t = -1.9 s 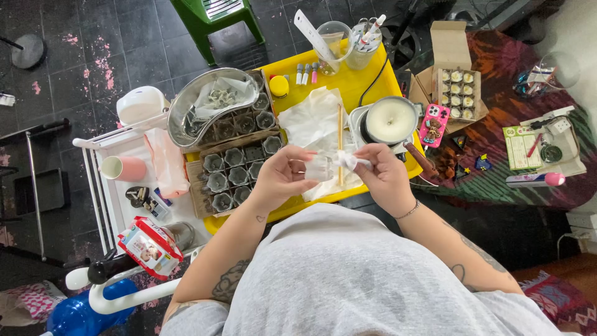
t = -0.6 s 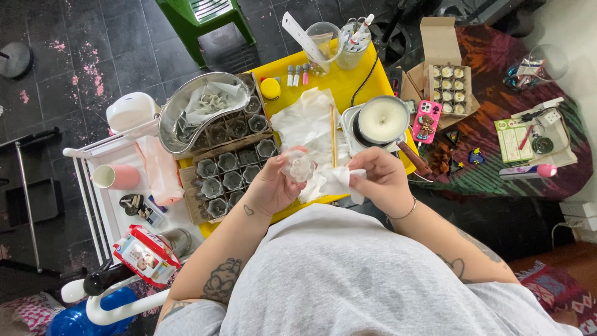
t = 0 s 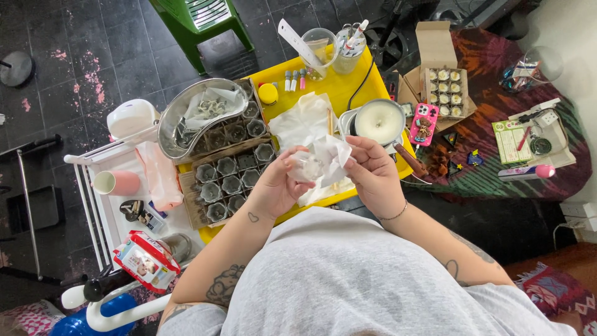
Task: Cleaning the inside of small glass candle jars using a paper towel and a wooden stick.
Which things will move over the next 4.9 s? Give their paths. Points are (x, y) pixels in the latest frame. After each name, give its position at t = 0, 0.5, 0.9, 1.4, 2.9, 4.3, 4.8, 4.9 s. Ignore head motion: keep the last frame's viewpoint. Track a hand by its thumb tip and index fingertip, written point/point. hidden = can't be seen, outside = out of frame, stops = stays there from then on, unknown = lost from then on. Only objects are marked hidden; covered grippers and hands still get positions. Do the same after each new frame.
small hexagonal glass jar: (305, 166) (314, 157) (311, 157) (298, 162) (314, 162) (317, 172) stops
crumpled white paper towel: (331, 159) (333, 153) (330, 158) (339, 166) (347, 150) (351, 151) (327, 163) (329, 161)
left hand: (288, 158)/(305, 150) (305, 161)/(302, 147) (305, 162)/(297, 149) (277, 155)/(296, 145) (292, 151)/(319, 151) (302, 163)/(324, 154) (314, 164)/(325, 162) (311, 164)/(322, 164)
right hand: (349, 164)/(348, 141) (337, 172)/(348, 137) (339, 168)/(336, 143) (357, 162)/(347, 138) (356, 161)/(364, 152) (368, 144)/(364, 134) (325, 170)/(330, 166) (328, 161)/(334, 157)

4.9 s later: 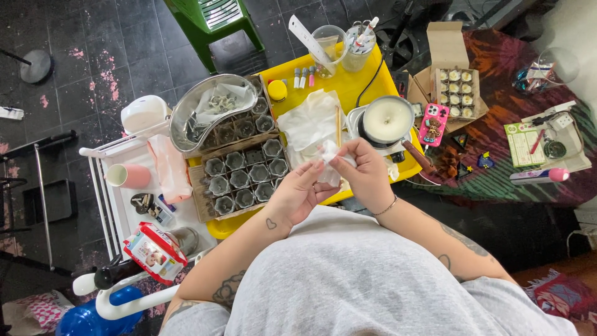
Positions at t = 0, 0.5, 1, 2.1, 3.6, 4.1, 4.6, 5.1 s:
left hand: (317, 163)/(329, 163) (319, 162)/(327, 160) (315, 160)/(323, 159) (339, 183)/(328, 160) (327, 180)/(323, 150) (320, 174)/(303, 152) (335, 178)/(288, 135) (333, 188)/(310, 147)
right hand: (335, 161)/(340, 156) (329, 179)/(334, 174) (349, 156)/(354, 154) (335, 163)/(339, 161) (331, 169)/(329, 152) (347, 156)/(329, 148) (345, 158)/(332, 138) (336, 160)/(334, 129)

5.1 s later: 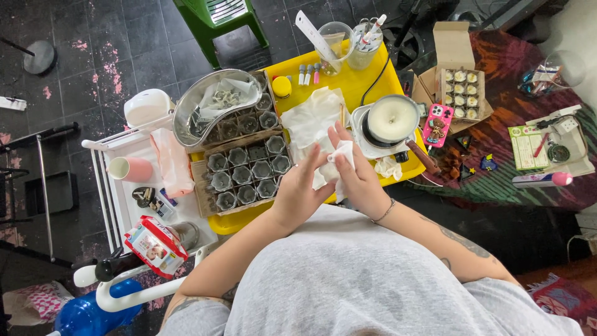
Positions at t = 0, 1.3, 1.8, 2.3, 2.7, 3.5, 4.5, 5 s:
small hexagonal glass jar: (328, 168) (252, 145) stops
small hexagonal glass jar: (261, 169) (261, 169) (261, 169) (261, 169) (255, 167) (284, 156) (325, 161) (326, 162)
crumpled white paper towel: (342, 161) (354, 168) (355, 167) (349, 169) (353, 169) (345, 162) (334, 161) (350, 152)
left hand: (335, 184)/(314, 143) (265, 152)/(235, 125) (263, 154)/(236, 131) (267, 175)/(242, 167) (267, 178)/(244, 169) (281, 158)/(288, 143) (329, 171)/(325, 156) (330, 171)/(327, 157)
right hand: (339, 157)/(337, 126) (348, 162)/(338, 158) (349, 163)/(339, 159) (343, 164)/(333, 160) (346, 164)/(335, 160) (338, 159)/(336, 153) (338, 154)/(328, 147) (366, 129)/(352, 123)

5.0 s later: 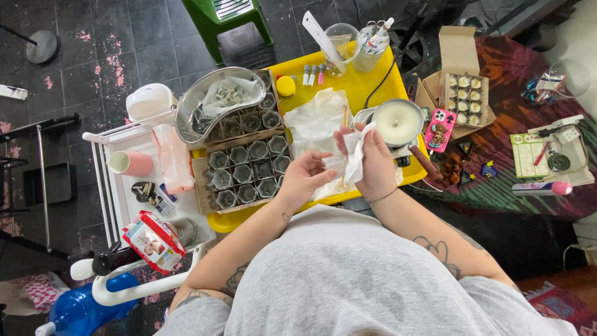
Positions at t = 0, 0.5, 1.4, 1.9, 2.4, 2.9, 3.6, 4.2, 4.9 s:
small hexagonal glass jar: (331, 165) (333, 169) (332, 170) (337, 177) (323, 168) (322, 169) (323, 159) (314, 156) (318, 172)
crumpled white paper towel: (354, 155) (344, 168) (341, 167) (348, 176) (354, 153) (330, 152) (343, 169) (364, 165) (332, 161)
left hand: (333, 173)/(331, 159) (341, 182)/(333, 160) (338, 185)/(335, 155) (334, 192)/(338, 162) (307, 162)/(324, 156) (313, 163)/(324, 155) (325, 173)/(318, 149) (311, 162)/(309, 146) (310, 160)/(326, 160)
right hand: (371, 132)/(356, 126) (344, 165)/(336, 157) (351, 154)/(329, 149) (348, 154)/(336, 171) (365, 147)/(359, 142) (338, 166)/(327, 151) (348, 160)/(341, 158) (367, 150)/(356, 149) (334, 178)/(336, 167)

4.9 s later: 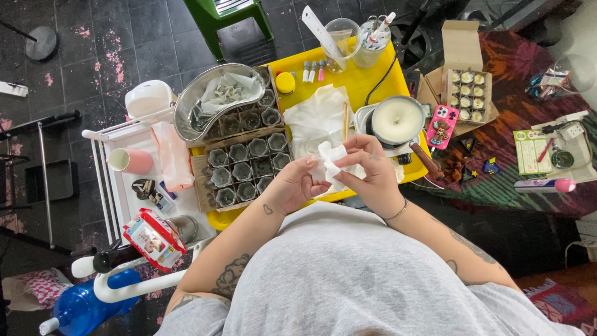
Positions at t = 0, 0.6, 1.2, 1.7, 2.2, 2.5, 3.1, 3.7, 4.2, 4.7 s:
small hexagonal glass jar: (320, 170) (323, 171) (323, 163) (326, 152) (328, 156) (324, 149) (330, 164) (338, 166) (333, 163) (332, 167)
crumpled white paper towel: (334, 159) (344, 160) (348, 158) (351, 154) (350, 170) (356, 162) (343, 160) (356, 157) (353, 162) (349, 166)
left hand: (312, 158)/(328, 158) (310, 162)/(327, 160) (312, 158)/(324, 150) (320, 153)/(323, 138) (332, 171)/(326, 144) (325, 164)/(319, 139) (338, 184)/(323, 135) (336, 187)/(332, 145) (342, 181)/(306, 123) (335, 182)/(314, 134)
right hand: (337, 177)/(338, 165) (352, 170)/(354, 163) (347, 174)/(345, 165) (361, 155)/(357, 148) (357, 160)/(342, 159) (365, 157)/(357, 155) (345, 165)/(342, 156) (368, 144)/(355, 139) (357, 161)/(352, 148) (350, 173)/(350, 148)

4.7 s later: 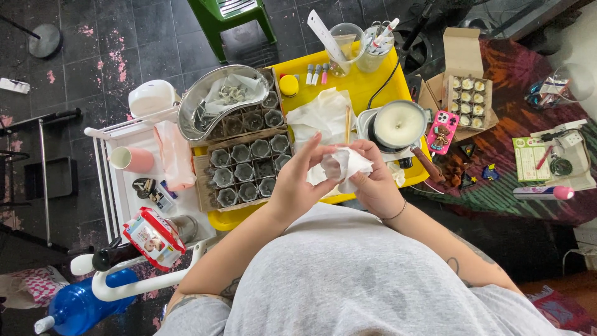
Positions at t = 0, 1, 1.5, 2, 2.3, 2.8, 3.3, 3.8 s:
small hexagonal glass jar: (335, 166) (340, 172) (338, 167) (340, 156) (344, 155) (348, 158) (346, 145) (337, 150)
crumpled white paper towel: (352, 165) (355, 182) (353, 178) (355, 171) (358, 169) (367, 165) (360, 153) (351, 164)
left hand: (338, 181)/(318, 133) (345, 190)/(313, 137) (340, 195)/(314, 160) (334, 199)/(322, 170) (323, 200)/(301, 169) (278, 164)/(288, 126) (345, 182)/(365, 173) (342, 186)/(358, 186)
right hand: (352, 172)/(353, 148) (364, 168)/(335, 157) (364, 169)/(336, 153) (361, 167)/(348, 145) (366, 166)/(349, 144) (368, 173)/(362, 143) (367, 154)/(344, 141) (357, 163)/(337, 147)

